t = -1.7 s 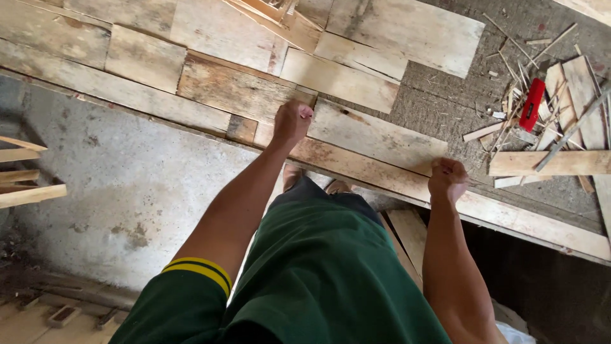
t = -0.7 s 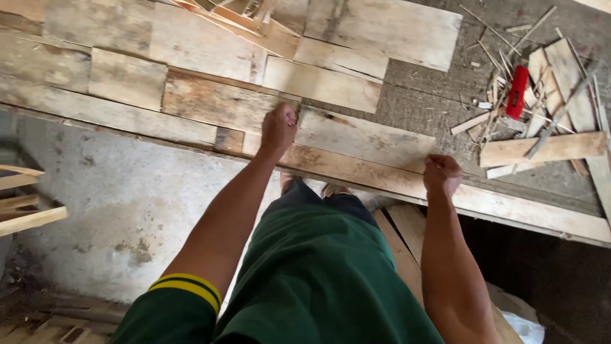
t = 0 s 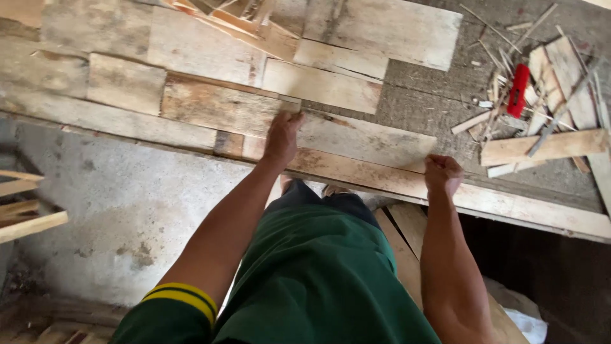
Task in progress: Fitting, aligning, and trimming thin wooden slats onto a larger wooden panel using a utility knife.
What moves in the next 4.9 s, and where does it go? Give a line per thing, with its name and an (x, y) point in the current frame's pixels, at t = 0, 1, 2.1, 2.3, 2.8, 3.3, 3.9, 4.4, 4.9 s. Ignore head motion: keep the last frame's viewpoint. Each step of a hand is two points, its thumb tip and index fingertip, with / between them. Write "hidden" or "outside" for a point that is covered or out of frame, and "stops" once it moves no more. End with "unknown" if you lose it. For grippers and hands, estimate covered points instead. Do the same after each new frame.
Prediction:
wide pale wooden slat with a brown knot: (368, 140) (361, 144) (360, 142) (361, 143) (365, 144) (405, 136) (439, 120) (437, 124) (444, 120)
red utility knife: (518, 91) (518, 91) (518, 91) (518, 91) (518, 91) (518, 91) (518, 91) (538, 91) (555, 82)
left hand: (293, 129)/(304, 113) (292, 133)/(303, 115) (304, 141)/(300, 114) (304, 141)/(300, 116) (305, 144)/(301, 115) (323, 130)/(305, 116) (407, 150)/(410, 129) (411, 154)/(410, 132) (429, 129)/(431, 118)
right hand: (427, 159)/(430, 158) (422, 163)/(424, 161) (421, 161)/(423, 159) (423, 160)/(427, 158) (428, 157)/(429, 153) (446, 193)/(445, 194) (424, 203)/(420, 204) (493, 108)/(527, 94) (509, 104)/(523, 89)

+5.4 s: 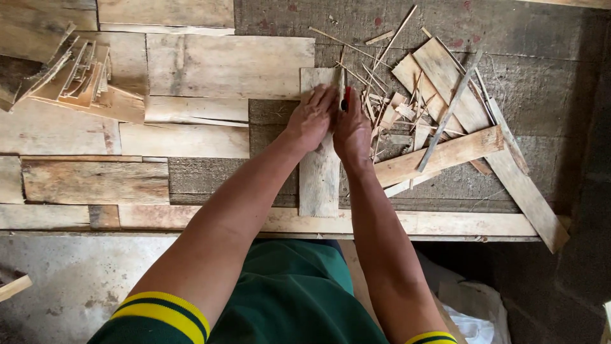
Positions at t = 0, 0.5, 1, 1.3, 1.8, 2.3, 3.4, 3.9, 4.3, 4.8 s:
red utility knife: (346, 98) (343, 95) (342, 92) (342, 94) (346, 102) (346, 110) (347, 129) (355, 174) (363, 119) (411, 114)
left hand: (322, 118)/(336, 96) (319, 130)/(338, 94) (319, 149)/(336, 93) (320, 148)/(337, 92) (321, 150)/(341, 95) (322, 143)/(342, 89) (313, 119)/(342, 91) (320, 149)/(342, 92) (319, 131)/(331, 107) (308, 175)/(285, 151)
right hand: (344, 109)/(353, 88) (348, 109)/(348, 85) (345, 104)/(349, 79) (345, 102)/(350, 84) (348, 111)/(352, 94) (349, 119)/(353, 100) (355, 145)/(352, 119) (364, 190)/(356, 158) (374, 128)/(367, 117) (408, 138)/(418, 114)

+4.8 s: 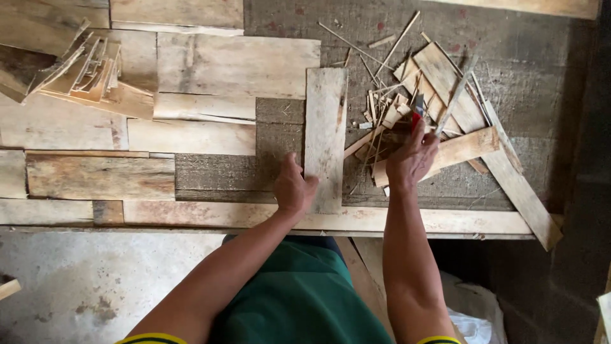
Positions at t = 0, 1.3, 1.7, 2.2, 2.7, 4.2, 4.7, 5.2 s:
wide pale wooden slat with a brown knot: (325, 140) (174, 151) (175, 175) (99, 169) (162, 167) (277, 184) (271, 182) (265, 185)
red utility knife: (416, 119) (431, 128) stops
bunch of thin wood slivers: (377, 51) (415, 29) (413, 38) stops
left hand: (317, 176)/(295, 153) (210, 205)/(204, 203) (205, 224)/(197, 219) (153, 207)/(140, 201) (209, 196)/(201, 192) (172, 245)/(169, 225) (168, 241)/(168, 224) (168, 242)/(167, 225)
right hand: (414, 142)/(424, 119) (337, 37)/(338, 8) (299, 20)/(277, 3) (358, 85)/(367, 61) (242, 203)/(238, 192) (321, 210)/(327, 208) (322, 207)/(324, 203) (319, 209)/(322, 207)

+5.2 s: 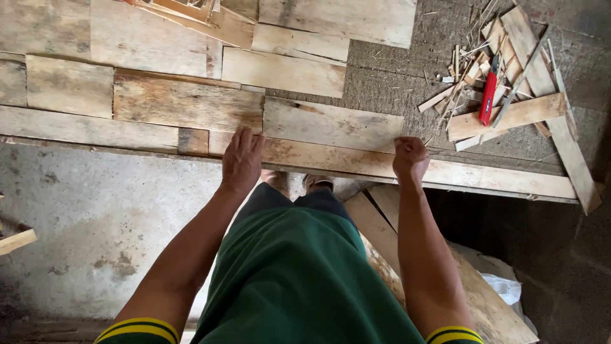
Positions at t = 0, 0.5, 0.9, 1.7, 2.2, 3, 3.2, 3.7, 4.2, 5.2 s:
wide pale wooden slat with a brown knot: (332, 125) (337, 127) (335, 127) (329, 129) (328, 126) (322, 131) (322, 128) (314, 145) stops
orange-tan wooden slat: (507, 118) (507, 118) (507, 118) (507, 118) (507, 118) (507, 118) (507, 118) (507, 118) (467, 144) (475, 159)
long thin grey metal strip: (522, 76) (522, 76) (522, 76) (522, 76) (522, 76) (522, 76) (522, 76) (522, 76) (522, 76) (489, 119)
left hand: (258, 152)/(261, 134) (258, 147)/(257, 125) (258, 139)/(267, 120) (259, 136)/(266, 120) (259, 136)/(261, 120) (254, 137)/(255, 132) (254, 135)/(255, 131) (257, 126)/(260, 116) (357, 160)/(356, 139) (437, 165)/(425, 124)
right hand: (399, 141)/(400, 141) (405, 140)/(404, 144) (403, 144)/(401, 141) (394, 147)/(396, 145) (387, 149)/(373, 135) (341, 196)/(345, 176) (339, 209)/(345, 192) (384, 203)/(393, 191) (494, 158)/(498, 134) (521, 167)/(510, 150)

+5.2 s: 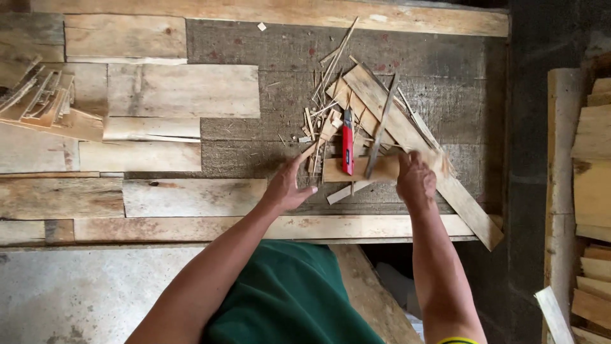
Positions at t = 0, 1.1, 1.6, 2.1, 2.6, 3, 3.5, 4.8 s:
narrow weathered wooden strip: (427, 137) (420, 144) (390, 142) (343, 138) (276, 153) (217, 152) (144, 194) (146, 175)
long thin grey metal strip: (382, 126) (356, 108) stops
left hand: (315, 189)/(298, 151) (316, 191)/(302, 160) (316, 189)/(302, 160) (318, 176)/(322, 168) (267, 188)/(271, 189) (245, 193)/(251, 196) (159, 187)/(161, 190) (138, 202)/(123, 188)
right hand: (412, 170)/(399, 155) (433, 139)/(440, 133) (426, 136)/(426, 137) (347, 138)/(348, 140) (287, 151)/(287, 151) (237, 176)/(229, 175) (195, 197)/(189, 181) (203, 166)/(205, 165)

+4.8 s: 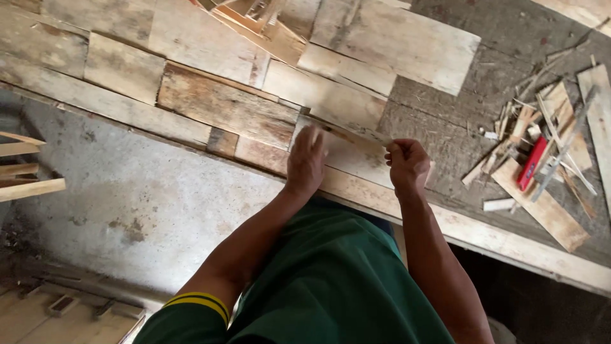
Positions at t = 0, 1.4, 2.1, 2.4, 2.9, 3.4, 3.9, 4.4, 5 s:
left hand: (324, 150)/(320, 131) (315, 156)/(318, 122) (315, 156)/(320, 122) (312, 156)/(327, 121) (309, 151)/(326, 121) (311, 153)/(326, 121) (340, 150)/(340, 127) (345, 162)/(356, 136) (354, 171)/(366, 141)
right hand: (394, 144)/(394, 142) (385, 137)/(383, 135) (385, 140)/(383, 135) (384, 140)/(384, 135) (401, 140)/(395, 137) (370, 160)/(367, 140) (370, 163)/(369, 139) (375, 163)/(373, 145) (512, 177)/(529, 175)

